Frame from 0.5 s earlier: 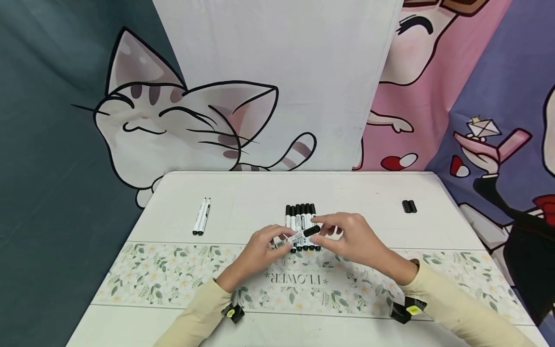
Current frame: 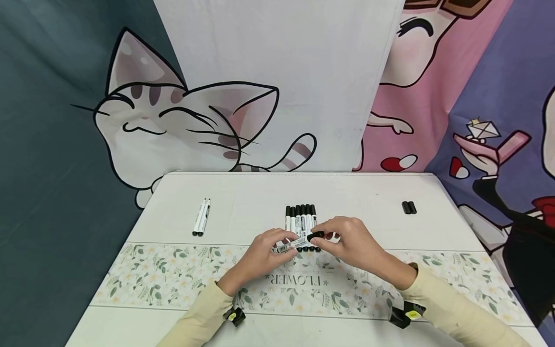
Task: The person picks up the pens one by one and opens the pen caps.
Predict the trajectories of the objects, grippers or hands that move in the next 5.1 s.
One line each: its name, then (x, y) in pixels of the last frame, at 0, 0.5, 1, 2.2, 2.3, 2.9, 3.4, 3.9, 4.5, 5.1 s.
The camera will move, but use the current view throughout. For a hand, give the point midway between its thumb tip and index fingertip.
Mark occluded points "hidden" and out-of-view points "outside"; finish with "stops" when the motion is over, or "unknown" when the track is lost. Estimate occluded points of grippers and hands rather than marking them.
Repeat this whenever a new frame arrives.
white marker pen: (296, 243) (297, 244) (297, 244) (291, 239) (289, 238) (268, 221) (236, 205) (205, 200) (196, 213) (197, 214)
black marker cap: (316, 235) (317, 236) (317, 237) (324, 230) (328, 227) (349, 220) (361, 218) (376, 217) (391, 211) (405, 201)
left hand: (298, 247) (300, 249) (299, 249) (292, 244) (289, 243) (265, 231) (230, 213) (197, 206) (190, 215) (191, 216)
right hand: (311, 239) (312, 241) (312, 242) (321, 234) (325, 230) (348, 223) (361, 221) (377, 220) (394, 214) (409, 205)

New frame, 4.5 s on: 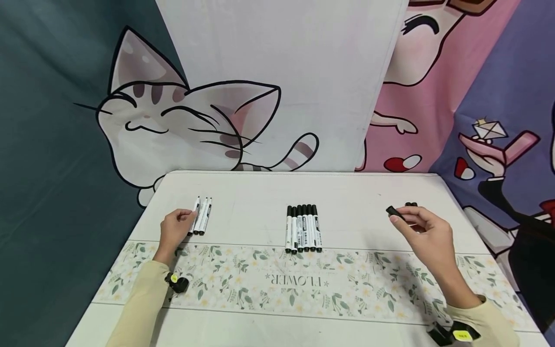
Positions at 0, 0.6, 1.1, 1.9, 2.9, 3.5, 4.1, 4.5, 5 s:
black marker cap: (394, 212) (407, 202) (417, 195) (425, 194) (420, 205) stops
left hand: (191, 214) (192, 214) (190, 206) (226, 212) (255, 233) (264, 230) (273, 222) (281, 221) (286, 226)
right hand: (396, 216) (412, 207) (421, 200) (429, 197) (425, 207) (425, 207) (416, 202) (399, 205) (372, 217)

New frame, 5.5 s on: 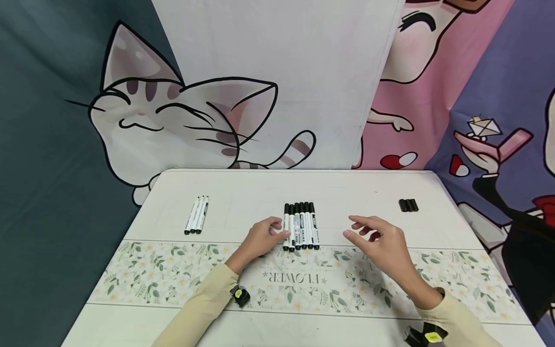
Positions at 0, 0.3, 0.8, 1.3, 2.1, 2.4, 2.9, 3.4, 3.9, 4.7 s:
white marker pen: (286, 227) (286, 227) (285, 228) (283, 224) (278, 215) (278, 224) (283, 236) (288, 245) (291, 248) (294, 252)
black marker cap: (286, 208) (286, 208) (286, 208) (285, 208) (283, 197) (292, 206) (300, 225) (307, 236) (311, 240) (312, 245)
left hand: (285, 226) (287, 228) (285, 228) (280, 227) (275, 224) (276, 228) (280, 240) (286, 247) (288, 250) (298, 258)
right hand: (348, 226) (339, 232) (326, 234) (321, 232) (326, 220) (329, 216) (322, 221) (310, 234) (307, 243) (308, 248)

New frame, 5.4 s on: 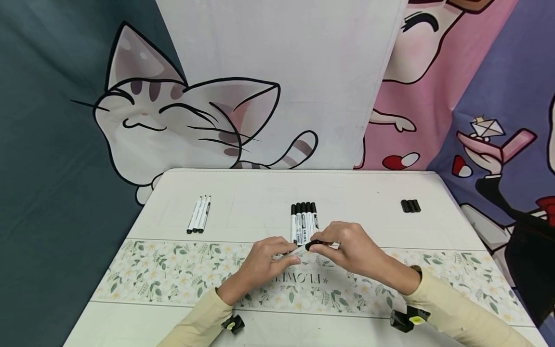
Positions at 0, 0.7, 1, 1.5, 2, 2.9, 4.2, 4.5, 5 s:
white marker pen: (296, 251) (297, 252) (298, 252) (299, 252) (299, 251) (277, 237) (207, 195) (193, 196) (185, 210)
black marker cap: (314, 244) (315, 245) (316, 246) (316, 246) (316, 246) (341, 224) (374, 219) (379, 220) (385, 219)
left hand: (299, 256) (300, 256) (300, 256) (300, 257) (299, 256) (278, 245) (204, 201) (190, 202) (180, 209)
right hand: (310, 247) (311, 248) (312, 248) (313, 249) (314, 249) (341, 227) (374, 222) (380, 222) (387, 221)

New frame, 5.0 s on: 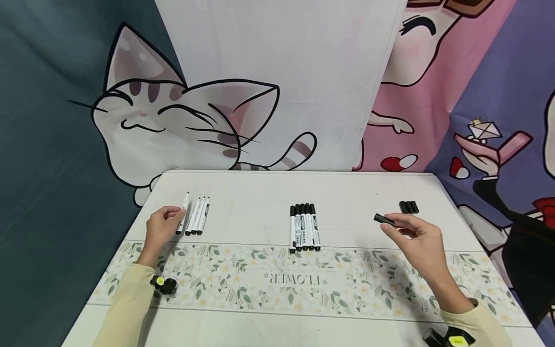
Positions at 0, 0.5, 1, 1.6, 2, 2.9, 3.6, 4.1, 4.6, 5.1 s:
black marker cap: (384, 220) (394, 211) (402, 203) (409, 198) (417, 193) (428, 194) (421, 203) stops
left hand: (179, 210) (181, 216) (183, 217) (181, 213) (184, 199) (253, 234) (268, 252) (268, 247) (270, 224) (279, 215)
right hand: (386, 222) (399, 216) (410, 210) (416, 204) (424, 198) (432, 197) (424, 207) (425, 208) (431, 200) (417, 199)

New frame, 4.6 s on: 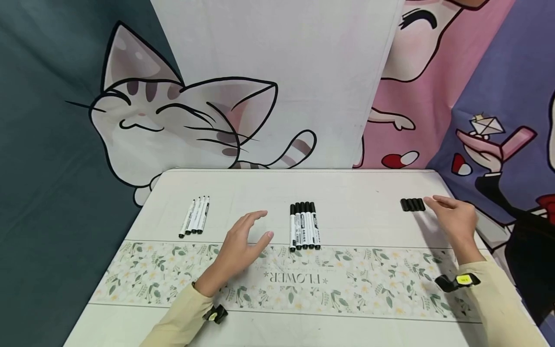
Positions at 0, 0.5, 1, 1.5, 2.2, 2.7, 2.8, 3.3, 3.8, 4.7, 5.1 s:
white marker pen: (292, 228) (292, 228) (292, 228) (292, 228) (292, 228) (290, 226) (288, 224) (286, 221) (281, 225) (290, 243) (292, 244)
black marker cap: (292, 209) (292, 209) (292, 209) (292, 209) (292, 209) (293, 208) (292, 208) (296, 205) (295, 208) (311, 234) (313, 234)
left hand: (268, 223) (278, 215) (290, 218) (294, 223) (293, 229) (287, 228) (285, 227) (283, 227) (280, 228) (290, 245) (293, 246)
right hand: (432, 198) (418, 197) (386, 207) (361, 222) (351, 232) (339, 234) (338, 232) (332, 222) (330, 215) (309, 236) (309, 236)

